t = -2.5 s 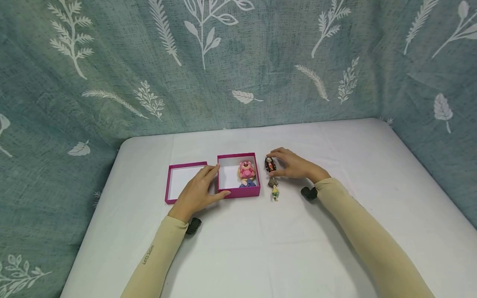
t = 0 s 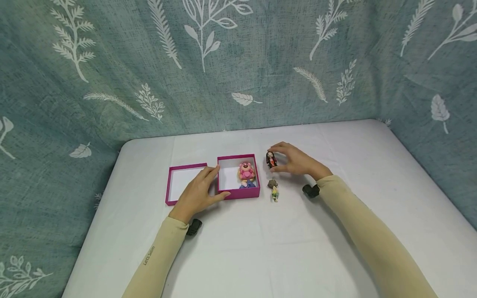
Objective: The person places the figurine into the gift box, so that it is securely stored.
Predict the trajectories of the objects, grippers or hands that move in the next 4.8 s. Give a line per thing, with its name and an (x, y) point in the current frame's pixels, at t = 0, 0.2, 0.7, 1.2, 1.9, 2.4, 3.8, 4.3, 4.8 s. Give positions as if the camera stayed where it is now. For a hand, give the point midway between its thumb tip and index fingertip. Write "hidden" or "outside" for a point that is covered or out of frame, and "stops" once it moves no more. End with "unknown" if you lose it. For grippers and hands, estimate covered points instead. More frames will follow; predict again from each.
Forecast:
long black-haired girl figurine: (271, 160) (269, 157) (263, 155) (258, 154) (247, 156) (239, 162) (231, 171) (227, 173) (226, 175)
right hand: (273, 160) (271, 158) (265, 155) (260, 154) (249, 156) (244, 162) (235, 171) (231, 172) (230, 174)

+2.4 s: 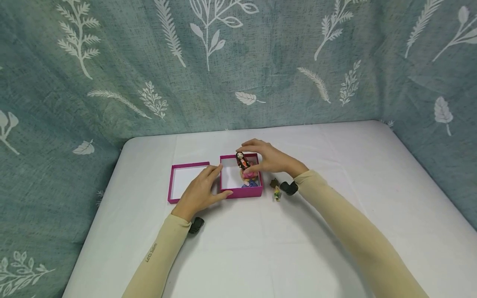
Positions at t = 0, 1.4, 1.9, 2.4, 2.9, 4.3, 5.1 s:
long black-haired girl figurine: (242, 161) (233, 170) (230, 172) stops
right hand: (246, 161) (238, 170) (233, 171) (232, 173) (232, 174) (235, 175) (236, 175)

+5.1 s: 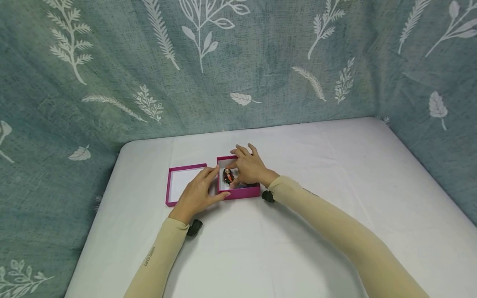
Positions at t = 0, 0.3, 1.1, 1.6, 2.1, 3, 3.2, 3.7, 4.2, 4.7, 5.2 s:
right hand: (234, 176) (234, 177) (235, 177) (234, 177) (234, 177) (233, 176) (233, 176) (233, 176) (259, 165) (278, 181) (279, 186)

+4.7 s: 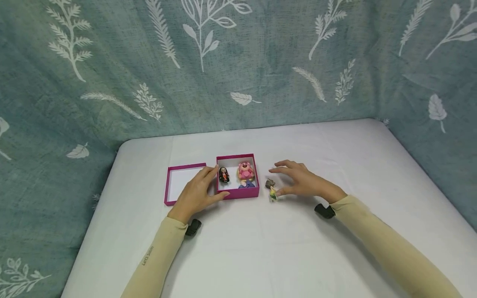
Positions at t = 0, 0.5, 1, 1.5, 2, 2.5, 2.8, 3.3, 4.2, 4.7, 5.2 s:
brown-haired figurine in yellow-green outfit: (271, 190) (271, 190) (269, 188) (272, 188) (273, 187) (273, 178) (271, 174) (265, 164) (227, 172) (228, 177) (232, 178)
right hand: (277, 181) (278, 187) (272, 188) (272, 189) (274, 187) (274, 179) (273, 175) (267, 165) (231, 173) (232, 178) (236, 179)

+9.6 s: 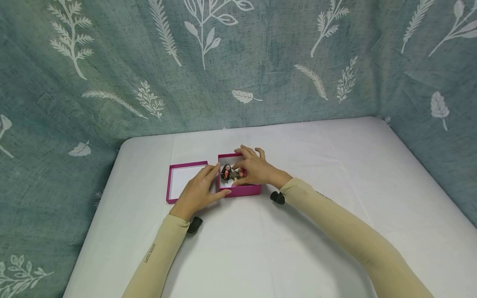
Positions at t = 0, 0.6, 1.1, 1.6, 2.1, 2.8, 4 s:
magenta gift box lid with white interior: (187, 181) (187, 181) (187, 181) (188, 182) (188, 182) (185, 175) (236, 151)
left hand: (231, 177) (229, 172) (195, 162) (185, 179) (185, 181) (182, 176) (228, 157)
right hand: (239, 177) (240, 175) (225, 175) (207, 183) (210, 185) (209, 178) (258, 155)

